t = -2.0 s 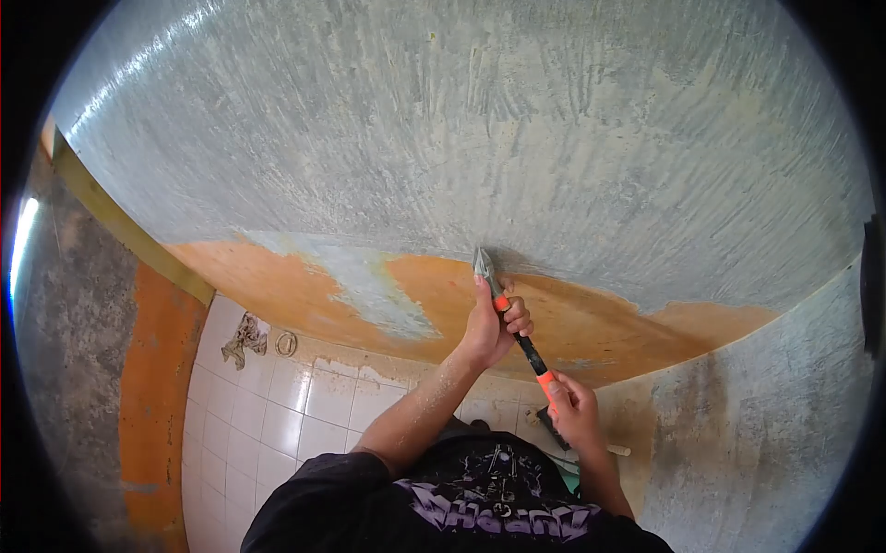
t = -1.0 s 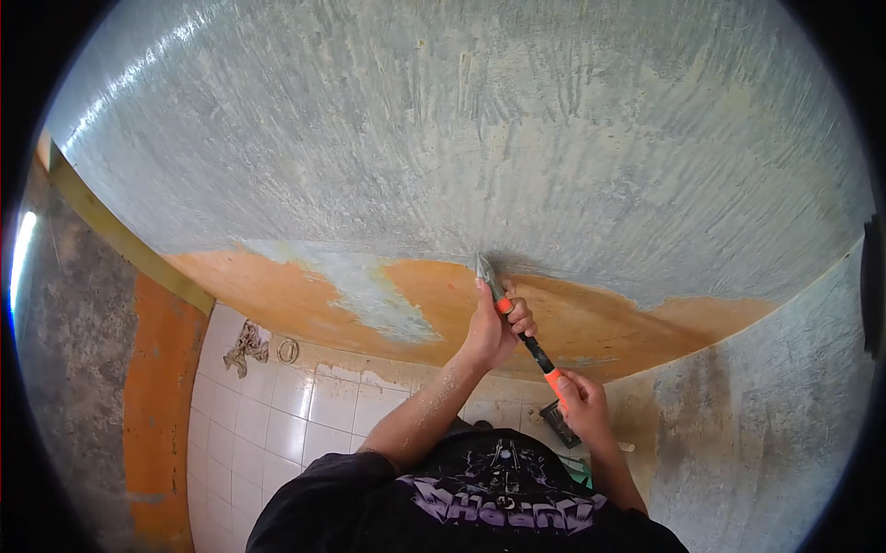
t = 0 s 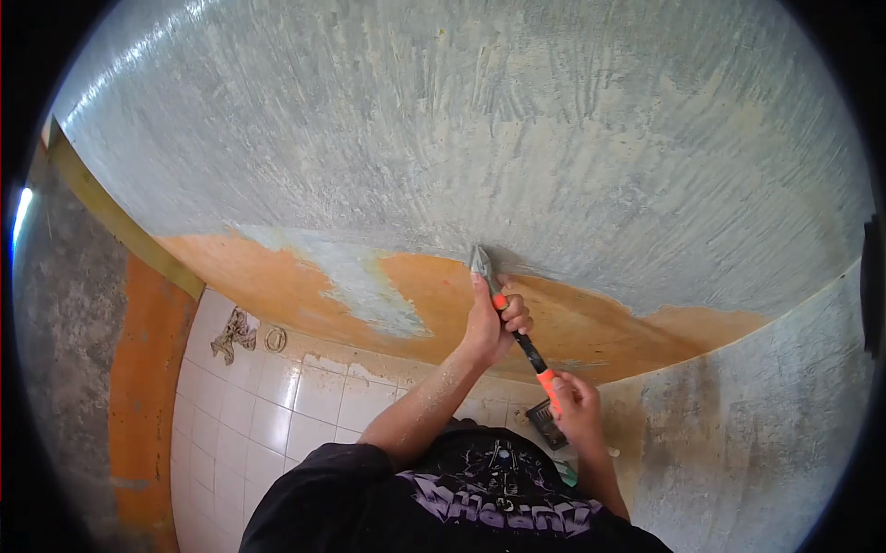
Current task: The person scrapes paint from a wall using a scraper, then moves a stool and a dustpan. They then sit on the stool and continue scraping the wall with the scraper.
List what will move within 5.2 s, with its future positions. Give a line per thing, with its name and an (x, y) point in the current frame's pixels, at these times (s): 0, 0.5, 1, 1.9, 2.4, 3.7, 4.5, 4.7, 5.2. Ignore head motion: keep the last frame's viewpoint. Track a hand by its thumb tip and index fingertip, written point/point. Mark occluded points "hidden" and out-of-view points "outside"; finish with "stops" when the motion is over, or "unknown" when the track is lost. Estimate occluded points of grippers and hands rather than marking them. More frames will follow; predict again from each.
scraper with orange and black handle: (521, 335) (510, 333) (517, 333) (505, 335) (511, 336) (480, 329) (503, 338) (527, 336) (508, 334)
left hand: (471, 274)/(511, 287) (460, 269)/(501, 283) (468, 271)/(507, 282) (470, 274)/(502, 287) (471, 274)/(506, 287) (435, 265)/(476, 278) (456, 273)/(496, 289) (486, 270)/(524, 289) (464, 271)/(504, 285)
right hand: (555, 379)/(547, 375) (547, 379)/(542, 374) (556, 379)/(553, 376) (529, 394)/(530, 376) (540, 391)/(539, 377) (520, 379)/(520, 371) (537, 391)/(535, 379) (559, 391)/(556, 380) (541, 387)/(539, 376)

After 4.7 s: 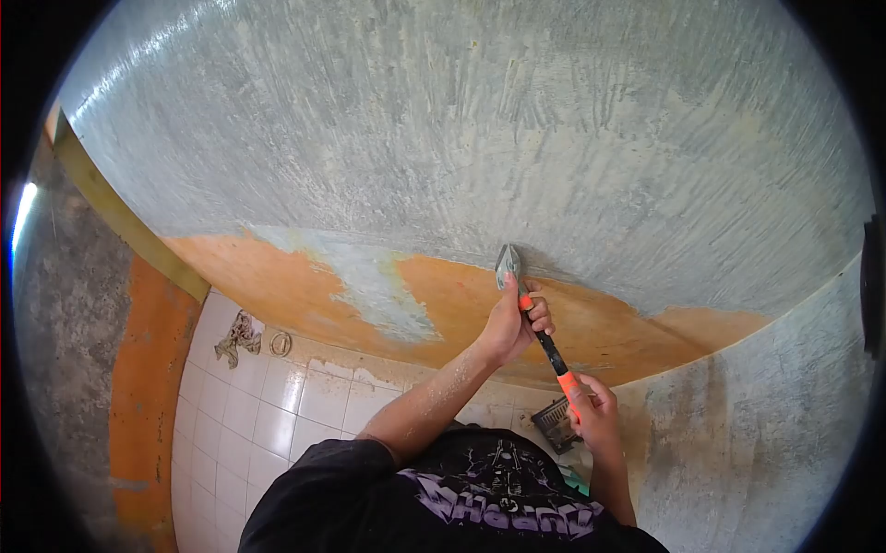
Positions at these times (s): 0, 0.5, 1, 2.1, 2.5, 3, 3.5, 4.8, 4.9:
scraper with orange and black handle: (541, 335) (524, 333) (517, 334) (513, 332) (506, 333) (504, 333) (506, 333) (496, 327) (495, 328)
left hand: (503, 271)/(539, 289) (481, 272)/(519, 285) (476, 273)/(516, 286) (473, 270)/(511, 289) (464, 272)/(503, 288) (462, 270)/(502, 290) (463, 270)/(503, 288) (448, 267)/(492, 282) (449, 267)/(491, 282)
right hand: (572, 387)/(569, 377) (555, 384)/(552, 374) (546, 385)/(545, 376) (545, 383)/(543, 375) (535, 383)/(534, 374) (534, 384)/(534, 376) (533, 381)/(533, 374) (530, 374)/(531, 365) (528, 376)/(530, 370)

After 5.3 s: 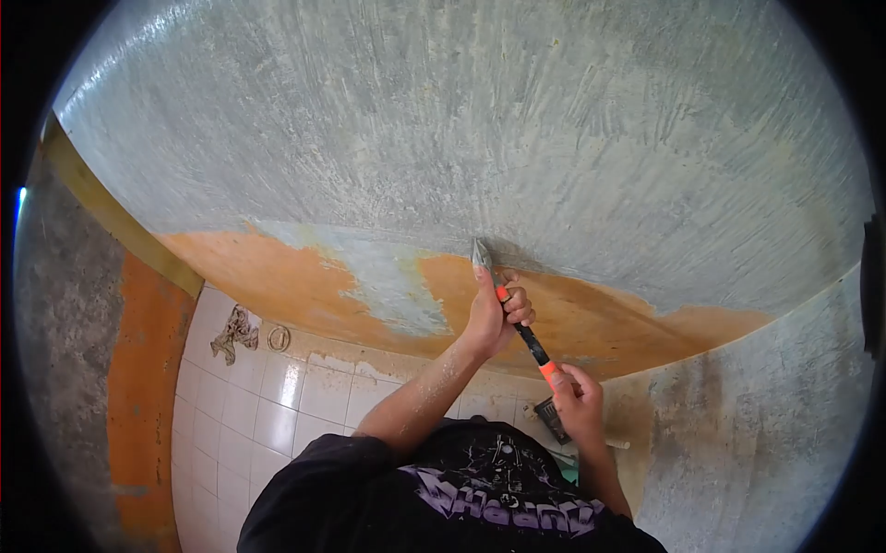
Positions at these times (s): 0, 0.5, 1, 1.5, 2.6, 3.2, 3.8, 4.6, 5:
scraper with orange and black handle: (523, 329) (508, 325) (533, 334) (513, 326) (520, 330) (510, 327) (503, 324) (510, 328) (511, 330)

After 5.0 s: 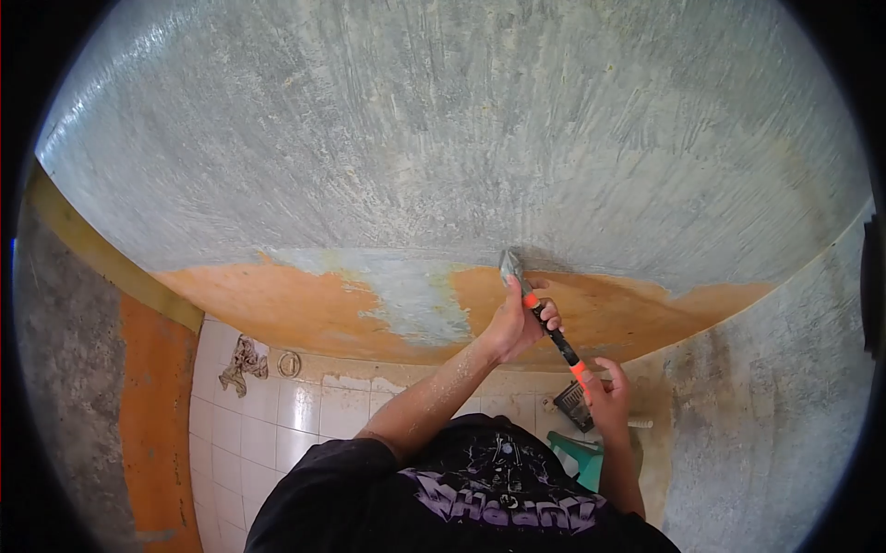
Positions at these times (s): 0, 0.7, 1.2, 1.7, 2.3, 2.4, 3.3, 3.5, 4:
scraper with orange and black handle: (554, 332) (521, 328) (518, 326) (487, 323) (466, 325) (466, 325) (492, 325) stops
left hand: (503, 273)/(544, 288) (470, 269)/(517, 279) (463, 267)/(510, 277) (429, 264)/(479, 270) (410, 264)/(455, 276) (415, 264)/(454, 278) (440, 273)/(475, 284) (441, 272)/(476, 281) (437, 270)/(474, 275)
right hand: (585, 374)/(592, 363) (558, 370)/(566, 357) (558, 368)/(567, 357) (532, 363)/(544, 351) (507, 369)/(524, 356) (503, 379)/(519, 363) (525, 379)/(533, 364) (530, 375)/(537, 358) (531, 371)/(538, 356)

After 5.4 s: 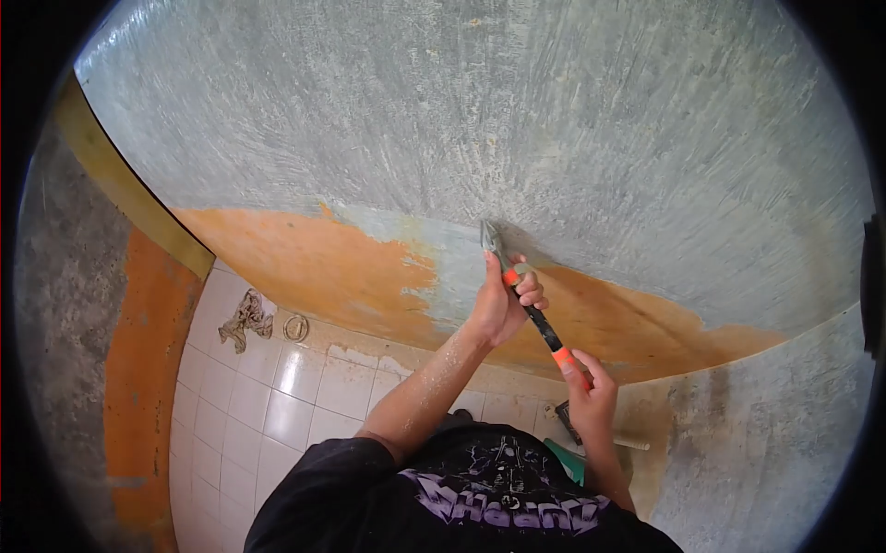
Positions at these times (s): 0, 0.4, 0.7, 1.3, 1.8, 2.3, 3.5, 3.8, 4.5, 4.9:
scraper with orange and black handle: (533, 311) (536, 315) (548, 321) (549, 324) (541, 315) (552, 322) (531, 321) stops
left hand: (486, 252)/(527, 262) (497, 253)/(536, 265) (517, 255)/(549, 271) (519, 255)/(549, 273) (505, 247)/(539, 261) (520, 255)/(551, 271) (502, 249)/(534, 269) stops
right hand: (568, 367)/(574, 356) (568, 374)/(575, 363) (568, 387)/(574, 369) (564, 383)/(565, 363) (562, 374)/(563, 353) (570, 378)/(572, 358) (546, 378)/(548, 363) (547, 378)/(549, 365) (539, 378)/(542, 370) (547, 376)/(547, 370)

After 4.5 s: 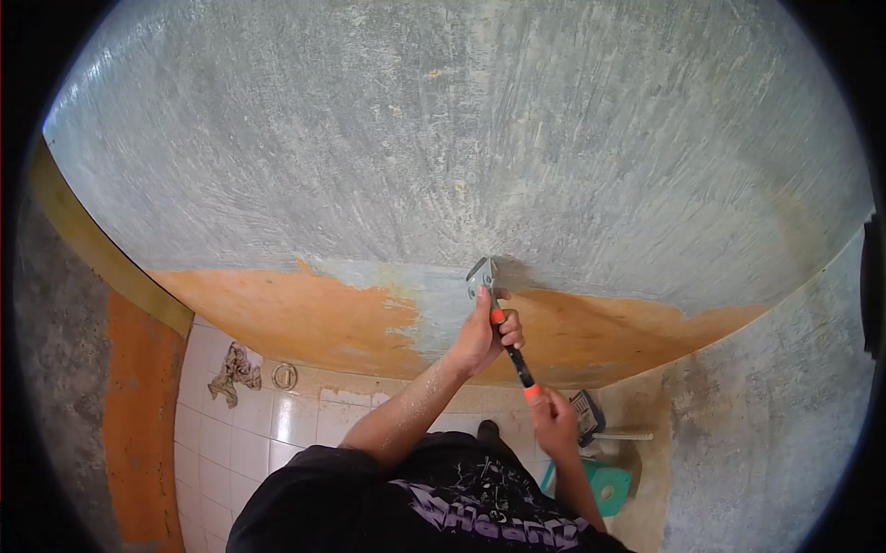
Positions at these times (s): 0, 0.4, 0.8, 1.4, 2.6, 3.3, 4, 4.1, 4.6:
scraper with orange and black handle: (512, 350) (514, 348) (511, 346) (507, 349) (505, 342) (517, 347) (524, 343) (496, 337) (513, 353)
left hand: (480, 283)/(510, 298) (477, 286)/(512, 299) (472, 285)/(506, 296) (471, 283)/(506, 297) (471, 281)/(507, 295) (473, 286)/(512, 299) (474, 280)/(510, 295) (447, 277)/(486, 288) (481, 291)/(511, 306)
right hand: (534, 398)/(535, 389) (542, 395)/(540, 388) (542, 392)/(543, 384) (535, 392)/(540, 386) (538, 387)/(544, 378) (551, 388)/(559, 379) (563, 381)/(569, 371) (536, 378)/(547, 365) (533, 410)/(536, 396)

